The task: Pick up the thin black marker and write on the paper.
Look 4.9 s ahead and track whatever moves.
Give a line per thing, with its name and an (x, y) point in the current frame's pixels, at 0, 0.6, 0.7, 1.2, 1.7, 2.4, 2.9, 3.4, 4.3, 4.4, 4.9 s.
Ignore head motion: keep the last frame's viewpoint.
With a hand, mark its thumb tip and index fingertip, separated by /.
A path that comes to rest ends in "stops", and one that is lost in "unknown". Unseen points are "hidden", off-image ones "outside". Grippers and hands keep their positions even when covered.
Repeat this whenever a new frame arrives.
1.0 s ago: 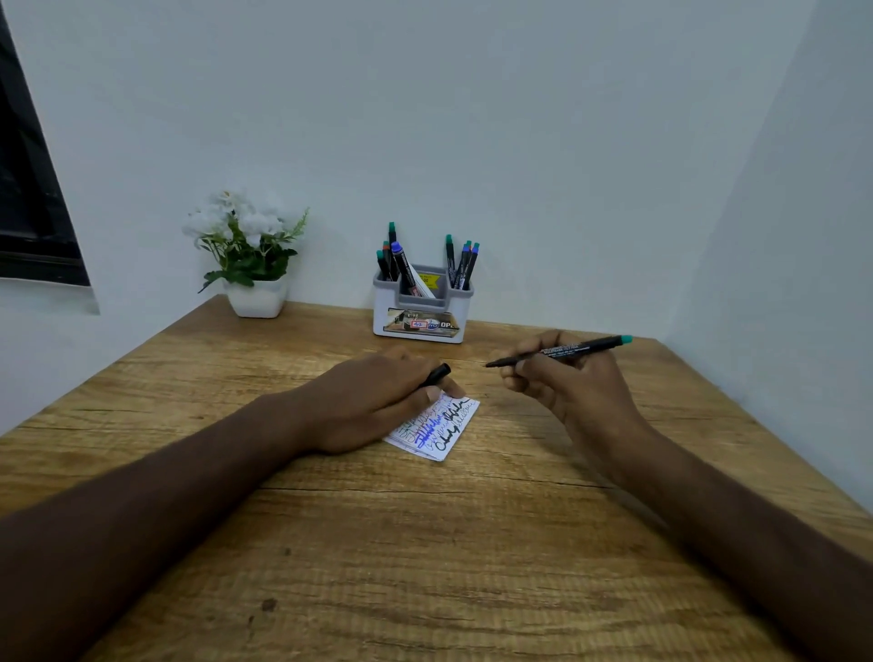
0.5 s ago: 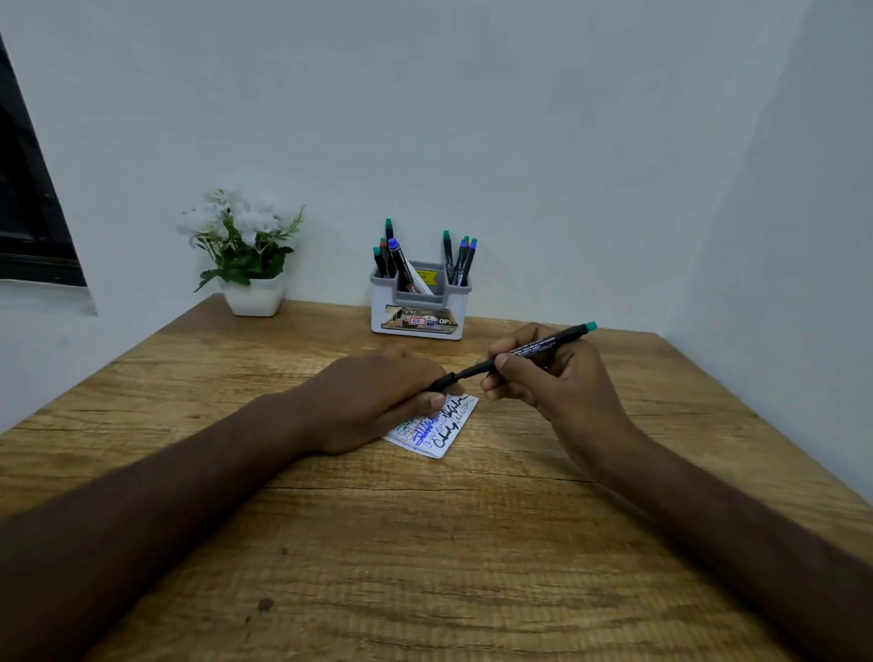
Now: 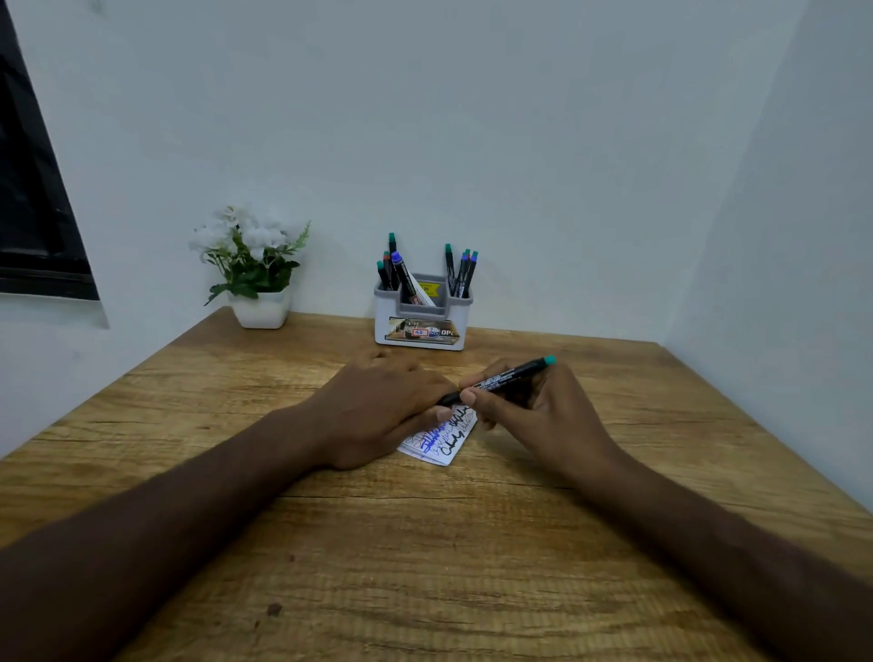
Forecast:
thin black marker with teal end: (502, 379) (524, 288) (513, 252) (439, 256) (445, 258) (440, 261) (441, 259) (446, 215) hidden hidden hidden
black marker cap: (450, 399) (478, 323) (476, 288) (438, 294) (441, 293) (440, 294) (441, 292) (436, 252) hidden hidden hidden
small white paper with handwriting: (436, 430) (436, 430) (436, 430) (436, 430) (436, 430) (436, 430) (436, 430) (436, 430) (442, 420) (438, 421) (451, 419)
left hand: (448, 404)/(459, 400) (454, 430)/(461, 378) (453, 432)/(462, 382) (451, 430)/(460, 390) (453, 430)/(462, 391) (452, 430)/(461, 390) (453, 430)/(462, 391) (451, 430)/(460, 391) (439, 416)/(470, 408) (441, 419)/(460, 408) (439, 430)/(423, 382)
right hand: (468, 391)/(470, 390) (503, 305)/(543, 250) (494, 271)/(548, 198) (436, 274)/(437, 211) (446, 243)/(446, 215) (443, 241)/(436, 221) (437, 250)/(443, 230) (444, 198)/(460, 180) (475, 377)/(458, 363) (465, 404)/(453, 383) (467, 421)/(481, 385)

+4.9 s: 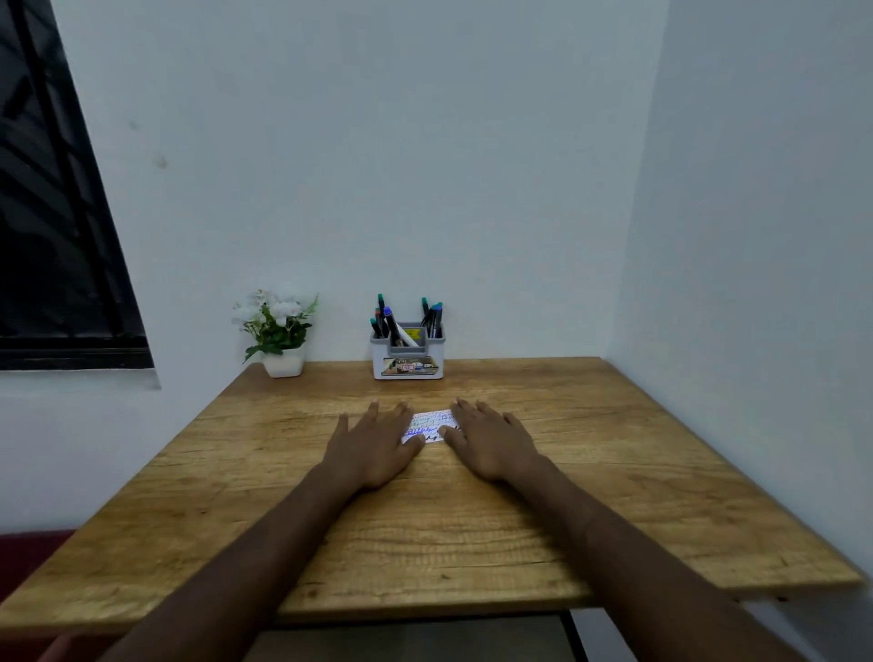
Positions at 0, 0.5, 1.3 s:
left hand: (423, 433)/(411, 402) (415, 430)/(405, 400) (407, 422)/(397, 398)

